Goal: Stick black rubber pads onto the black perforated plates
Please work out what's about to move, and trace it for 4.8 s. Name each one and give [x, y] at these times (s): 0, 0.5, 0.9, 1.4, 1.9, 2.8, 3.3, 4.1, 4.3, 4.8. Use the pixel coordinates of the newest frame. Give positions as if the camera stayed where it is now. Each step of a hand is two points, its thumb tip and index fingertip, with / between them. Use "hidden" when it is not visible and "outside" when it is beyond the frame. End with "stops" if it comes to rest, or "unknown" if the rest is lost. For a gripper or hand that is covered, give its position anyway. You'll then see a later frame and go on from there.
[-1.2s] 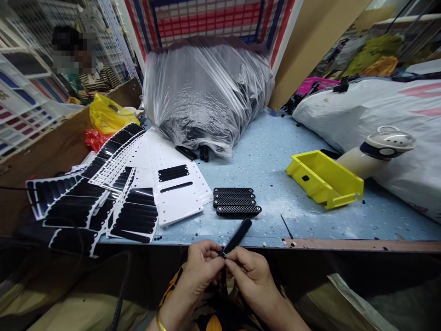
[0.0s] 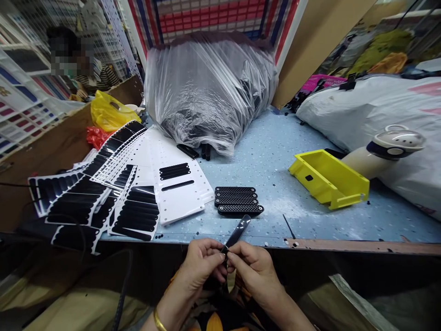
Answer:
black perforated plate with rubber pad: [236, 235] [236, 236] [238, 234] [240, 238] [246, 244] [263, 244] [246, 234] [238, 236] [236, 234] [239, 236]
left hand: [229, 254]/[225, 250] [227, 254]/[225, 250] [231, 252]/[226, 247] [231, 263]/[234, 264] [249, 281]/[245, 277] [241, 251]/[239, 248] [227, 241]/[229, 242] [229, 237]/[229, 238] stops
right hand: [228, 252]/[229, 264] [228, 253]/[229, 265] [228, 253]/[230, 266] [237, 248]/[235, 262] [261, 240]/[257, 249] [286, 249]/[277, 248] [262, 232]/[253, 230] [261, 231]/[257, 237] [258, 228]/[255, 237] [258, 228]/[255, 234]

